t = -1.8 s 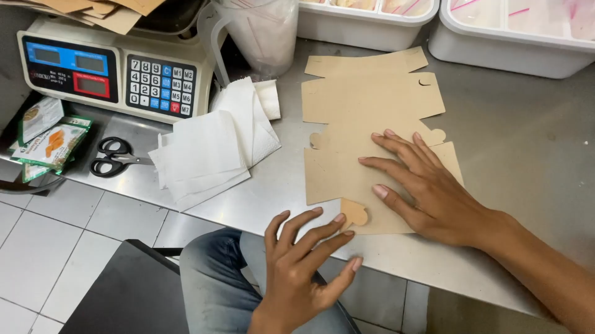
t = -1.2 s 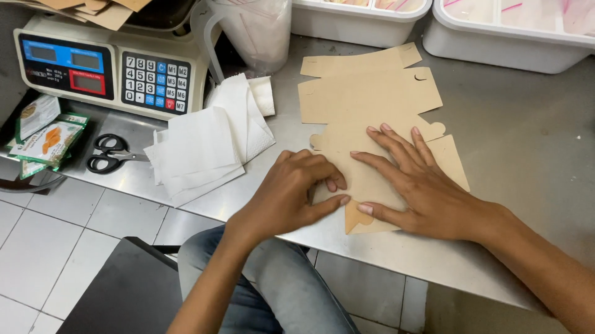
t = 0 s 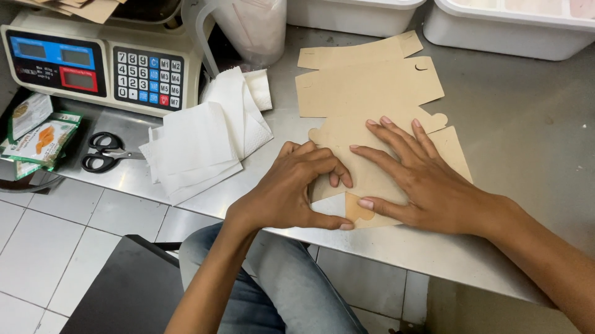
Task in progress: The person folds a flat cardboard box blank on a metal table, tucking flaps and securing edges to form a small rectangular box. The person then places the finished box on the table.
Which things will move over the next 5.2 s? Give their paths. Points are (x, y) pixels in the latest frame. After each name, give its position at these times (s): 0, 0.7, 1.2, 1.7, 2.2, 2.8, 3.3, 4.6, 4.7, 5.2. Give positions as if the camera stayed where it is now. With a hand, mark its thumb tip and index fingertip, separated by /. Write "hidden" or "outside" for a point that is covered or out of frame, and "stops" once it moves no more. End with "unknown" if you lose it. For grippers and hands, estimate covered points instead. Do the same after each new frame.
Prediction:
left hand: (351, 231)/(346, 191) (354, 208)/(347, 183) (352, 231)/(348, 185) (350, 196)/(350, 179) (354, 223)/(353, 185) (353, 234)/(356, 186) (351, 195)/(352, 181) (353, 223)/(357, 184) (353, 224)/(357, 183) (354, 238)/(359, 182)

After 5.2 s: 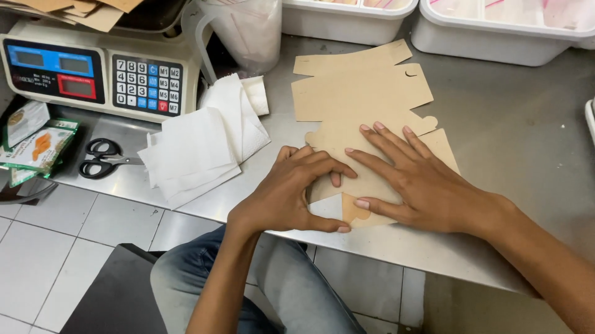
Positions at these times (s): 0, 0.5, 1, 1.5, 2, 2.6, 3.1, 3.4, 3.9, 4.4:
left hand: (350, 236)/(355, 182) (348, 199)/(352, 181) (350, 213)/(353, 182) (351, 229)/(355, 184) (350, 232)/(354, 183) (347, 205)/(351, 181) (348, 232)/(356, 195) (333, 219)/(345, 206) (349, 205)/(336, 199) (341, 179)/(324, 181)
right hand: (360, 205)/(345, 151) (359, 204)/(344, 150) (359, 204)/(344, 150) (359, 205)/(344, 150) (359, 205)/(344, 150) (361, 205)/(345, 151) (426, 161)/(392, 160) (438, 201)/(422, 202) (447, 170)/(432, 171) (439, 168)/(453, 180)

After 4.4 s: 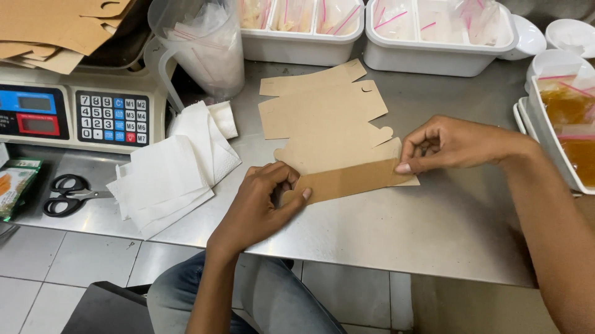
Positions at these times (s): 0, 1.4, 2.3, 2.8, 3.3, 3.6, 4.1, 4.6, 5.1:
left hand: (309, 192)/(293, 195) (363, 180)/(375, 167) (368, 172)/(372, 171) stops
right hand: (397, 173)/(410, 183) (381, 166)/(388, 167) (380, 178)/(391, 184) (384, 181)/(397, 184) (381, 166)/(392, 169) (381, 177)/(392, 181) (381, 185)/(392, 187) (382, 185)/(390, 187) (379, 162)/(403, 174)

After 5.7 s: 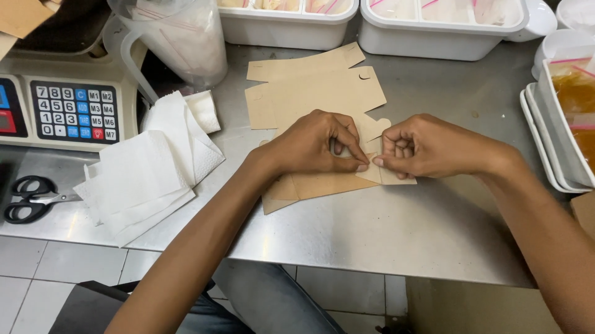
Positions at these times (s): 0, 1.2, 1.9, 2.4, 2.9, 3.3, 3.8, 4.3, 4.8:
left hand: (365, 171)/(369, 166) (365, 171)/(370, 166) (365, 172)/(369, 166) (365, 171)/(369, 167) (365, 162)/(370, 164) (350, 150)/(364, 151) (288, 196)/(285, 160) (278, 206)/(281, 160) (291, 192)/(285, 149)
right hand: (374, 164)/(399, 176) (377, 172)/(391, 181) (375, 161)/(401, 172) (379, 173)/(394, 180) (377, 178)/(394, 181) (364, 174)/(379, 162) (358, 167)/(320, 156) (359, 171)/(305, 169) (357, 170)/(302, 169)

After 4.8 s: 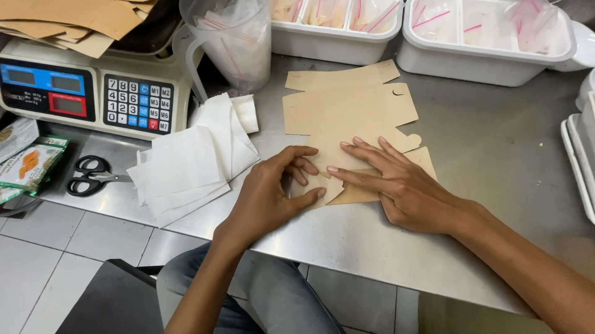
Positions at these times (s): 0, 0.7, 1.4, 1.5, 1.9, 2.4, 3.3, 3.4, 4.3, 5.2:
left hand: (319, 196)/(318, 155) (325, 188)/(322, 157) (316, 174)/(311, 150) (321, 177)/(313, 149) (330, 201)/(323, 157) (326, 183)/(315, 154) (341, 212)/(324, 161) (334, 210)/(325, 162) (309, 204)/(330, 196) (325, 212)/(332, 166)
right hand: (384, 182)/(330, 175) (391, 186)/(330, 182) (390, 185)/(331, 182) (391, 187)/(331, 182) (390, 186)/(331, 183) (389, 186)/(330, 181) (397, 156)/(376, 141) (394, 176)/(384, 150) (431, 180)/(414, 190) (411, 198)/(387, 171)

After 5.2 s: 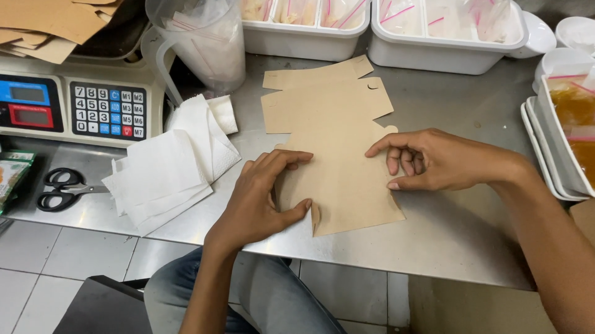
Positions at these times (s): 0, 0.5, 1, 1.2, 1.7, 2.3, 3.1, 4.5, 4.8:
brown cardboard box blank: (336, 142) (335, 143) (336, 142) (335, 143) (336, 142) (336, 143) (338, 143) (323, 152) (321, 150)
left hand: (309, 205)/(312, 160) (315, 210)/(313, 161) (318, 230)/(320, 163) (320, 230)/(322, 167) (321, 238)/(324, 198) (321, 230)/(314, 213) (322, 222)/(311, 212) (351, 196)/(353, 109) (346, 198)/(345, 102)
right hand: (391, 186)/(367, 162) (393, 192)/(366, 162) (396, 203)/(366, 162) (399, 210)/(366, 161) (405, 213)/(373, 191) (414, 160)/(407, 151) (402, 141)/(396, 137) (363, 167)/(355, 139) (357, 167)/(347, 130)

